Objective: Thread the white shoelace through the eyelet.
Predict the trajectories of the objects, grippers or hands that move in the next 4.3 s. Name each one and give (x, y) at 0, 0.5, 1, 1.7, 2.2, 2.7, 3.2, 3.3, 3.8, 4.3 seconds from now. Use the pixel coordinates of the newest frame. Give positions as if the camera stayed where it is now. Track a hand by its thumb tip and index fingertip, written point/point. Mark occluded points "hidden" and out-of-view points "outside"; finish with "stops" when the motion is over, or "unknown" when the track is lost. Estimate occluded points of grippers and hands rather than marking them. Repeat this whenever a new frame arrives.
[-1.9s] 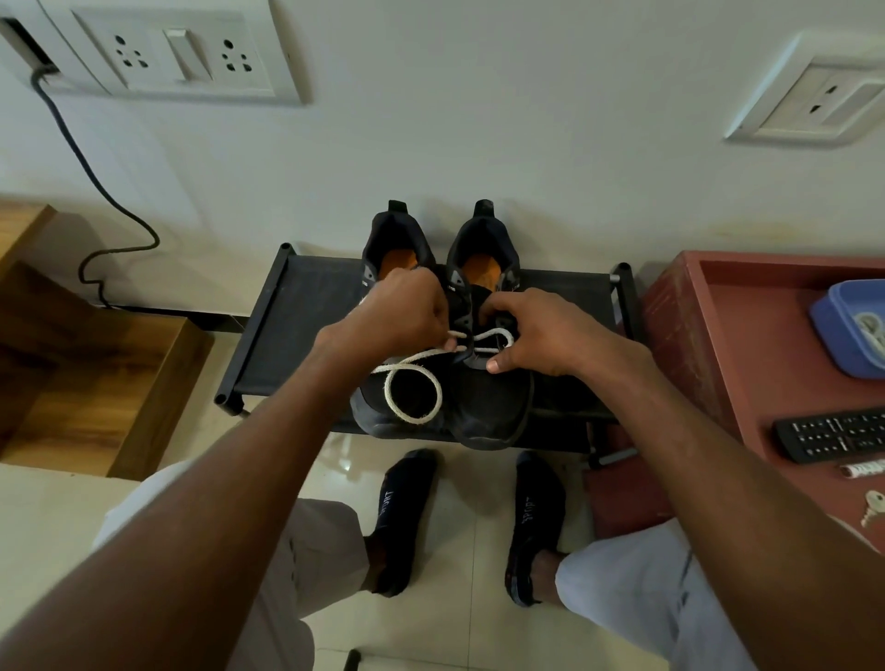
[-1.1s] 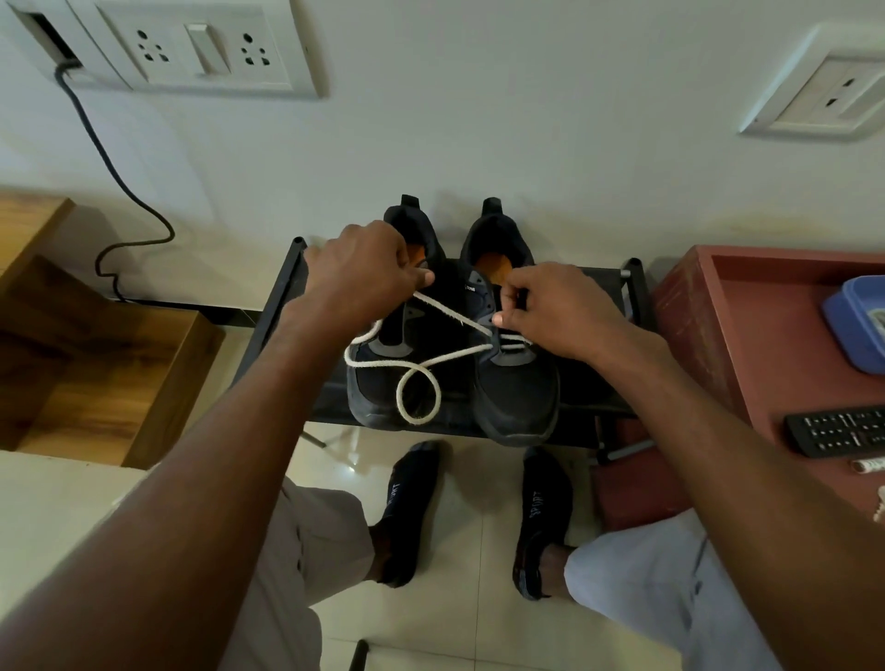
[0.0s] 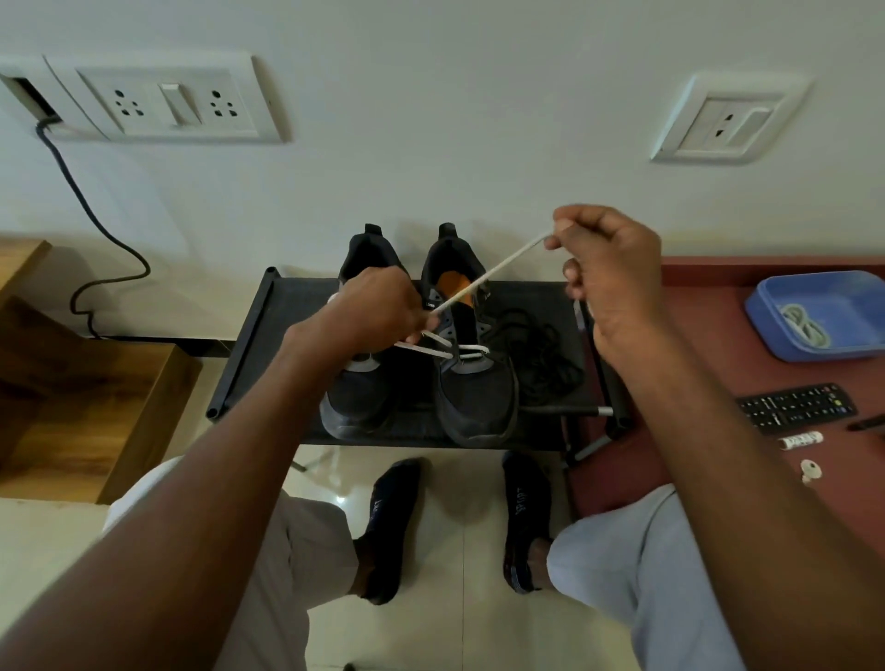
white shoelace: (449, 311) (432, 338) (433, 358) (434, 367) (418, 394) (422, 387) (421, 385) (422, 384) (426, 371) (424, 385)
left hand: (443, 319)/(420, 340) (454, 295)/(450, 314) (473, 306)/(469, 316) (464, 326)/(459, 334) (453, 330)/(459, 330) (465, 333)/(472, 335) (470, 336)/(471, 330) (469, 336)/(471, 332) (466, 337)/(468, 338) (471, 330)/(471, 328)
right hand: (561, 225)/(557, 216) (497, 233)/(499, 244) (488, 280)/(487, 278) (497, 315)/(460, 299) (487, 329)/(474, 312) (487, 326)/(476, 312) (489, 323)/(474, 312) (491, 322)/(476, 311) (489, 325)/(473, 310) (501, 320)/(469, 300)

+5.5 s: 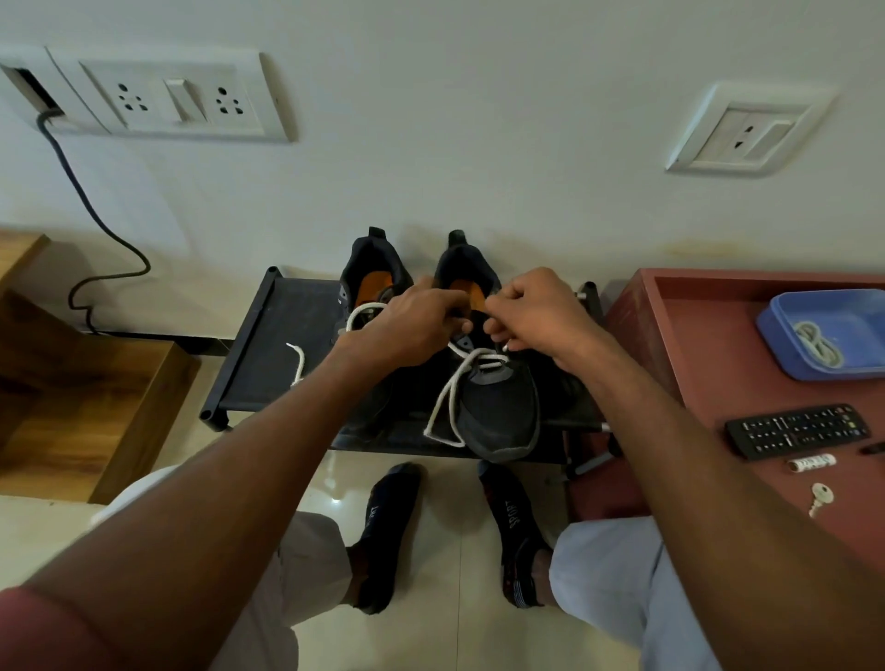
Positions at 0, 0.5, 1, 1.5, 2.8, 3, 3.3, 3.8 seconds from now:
white shoelace: (465, 364) (447, 356) (463, 351) (455, 355) (480, 354) (476, 354) stops
black sneaker with orange insole: (484, 351) (467, 350) stops
left hand: (470, 320)/(467, 312) (461, 315)/(467, 283) (456, 326)/(492, 316) (454, 326)/(490, 305) (453, 356)/(437, 342) (445, 363)/(440, 346) (440, 354)/(436, 337) (435, 324)/(425, 329)
right hand: (495, 309)/(499, 329) (475, 353)/(486, 350) (600, 187)/(595, 185) (485, 358)/(492, 344) (510, 335)/(499, 344) (496, 340)/(508, 345) (504, 335)/(504, 339) (496, 318)/(501, 331)

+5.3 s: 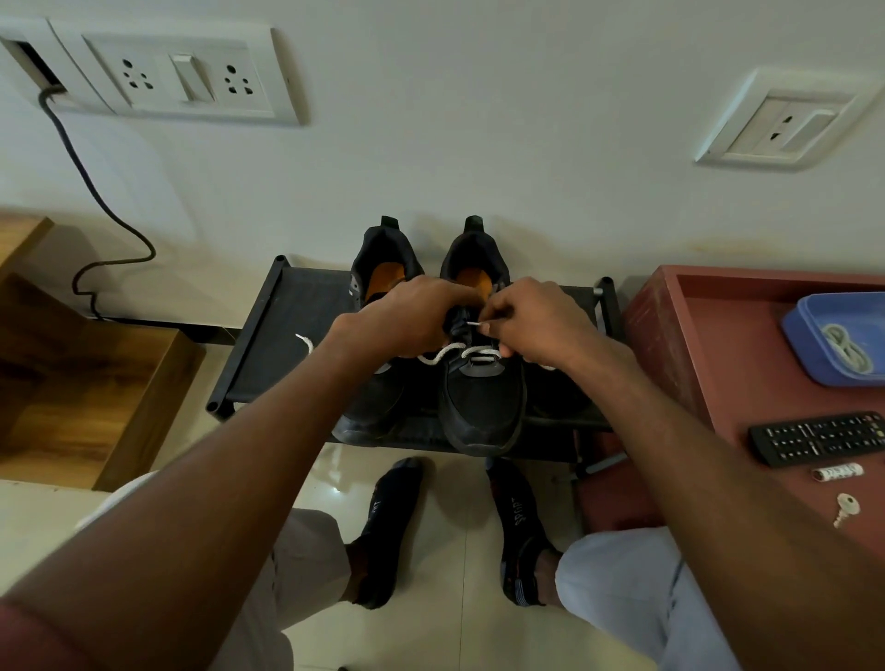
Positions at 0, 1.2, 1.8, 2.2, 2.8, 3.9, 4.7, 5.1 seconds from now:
white shoelace: (469, 350) (455, 348) (465, 352) (452, 341) (455, 345) (450, 340) (416, 338) (456, 339)
left hand: (457, 324)/(488, 306) (441, 325)/(436, 285) (462, 339)/(446, 335) (433, 304)/(429, 305) (464, 323)/(443, 328) (436, 244)/(421, 268) (406, 272)/(401, 270) (465, 240)/(461, 243)
right hand: (480, 323)/(475, 324) (472, 331)/(461, 324) (475, 331)/(464, 326) (467, 365)/(471, 307) (468, 378)/(472, 303) (471, 378)/(476, 309) (424, 342)/(455, 356) (504, 289)/(511, 286)

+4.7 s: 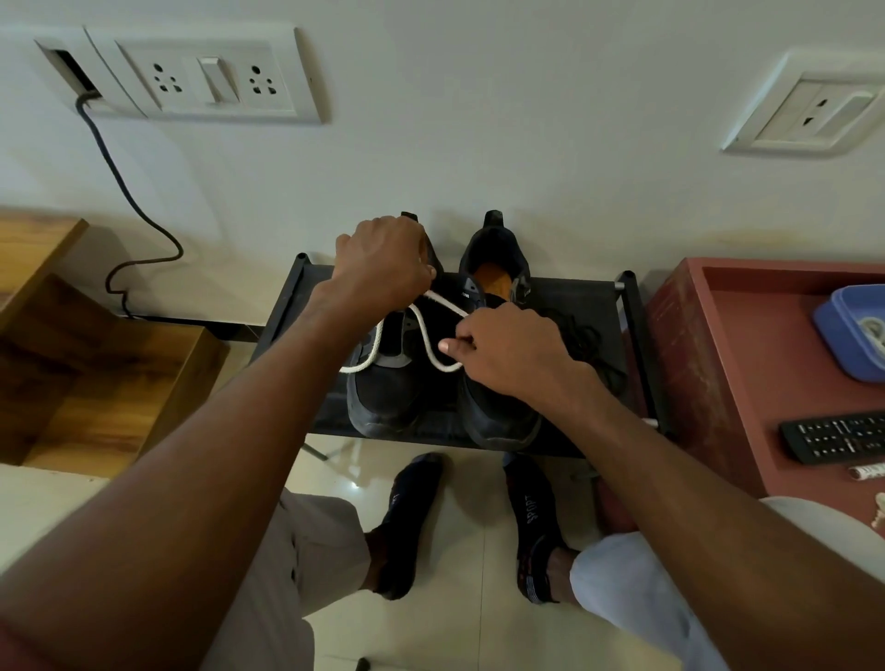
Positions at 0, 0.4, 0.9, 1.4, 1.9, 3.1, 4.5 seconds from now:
white shoelace: (436, 332) (476, 332) (494, 323) (467, 334) (472, 338) (509, 341) (497, 339)
left hand: (426, 267)/(421, 265) (485, 234)/(482, 237) (498, 263)/(464, 302) (506, 263)/(497, 285) (503, 285)/(493, 305) (508, 313)/(513, 311) (488, 300)/(515, 295)
right hand: (444, 337)/(475, 351) (525, 282)/(532, 279) (646, 166)/(639, 148) (534, 250)/(531, 254) (515, 284)/(506, 284) (554, 312)/(510, 290) (519, 331)/(530, 330)

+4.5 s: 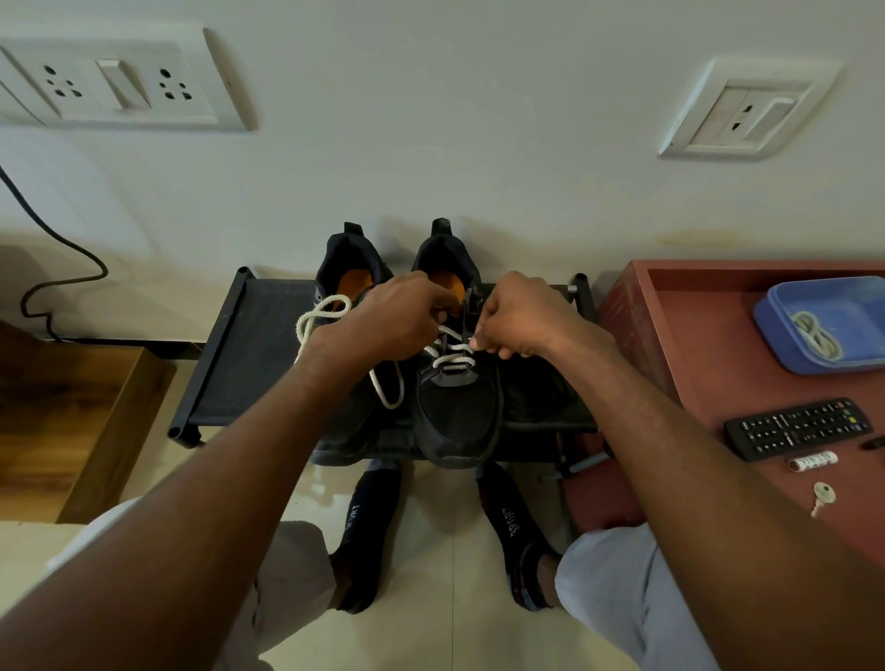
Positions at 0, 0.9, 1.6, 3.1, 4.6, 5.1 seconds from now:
white shoelace: (448, 353) (440, 345) (453, 343) (471, 351) (455, 348) (449, 352)
left hand: (437, 312)/(465, 306) (408, 315)/(455, 310) (406, 311)/(449, 302) (426, 336)/(436, 321) (401, 262)/(425, 247) (417, 324)/(437, 305)
right hand: (470, 343)/(482, 342) (476, 353)/(487, 336) (528, 170)/(522, 173) (479, 342)/(499, 338) (454, 294)/(443, 294) (448, 321)/(429, 317)

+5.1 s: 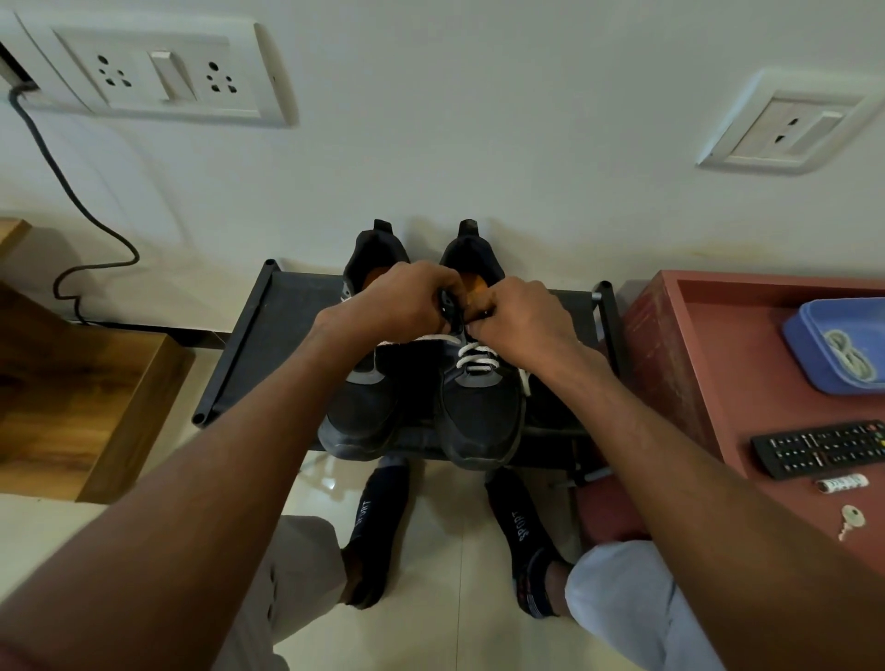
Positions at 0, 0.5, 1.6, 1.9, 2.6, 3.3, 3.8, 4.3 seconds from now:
left hand: (445, 324)/(464, 306) (440, 320)/(462, 302) (444, 312)/(464, 296) (445, 320)/(458, 300) (438, 323)/(439, 286) (452, 314)/(434, 319) (460, 300)/(433, 310) (464, 217)/(447, 238)
right hand: (475, 322)/(456, 317) (473, 331)/(457, 323) (467, 318)/(453, 310) (470, 314)/(462, 326) (470, 334)/(450, 321) (486, 367)/(471, 295) (491, 377)/(477, 286) (497, 379)/(484, 285)

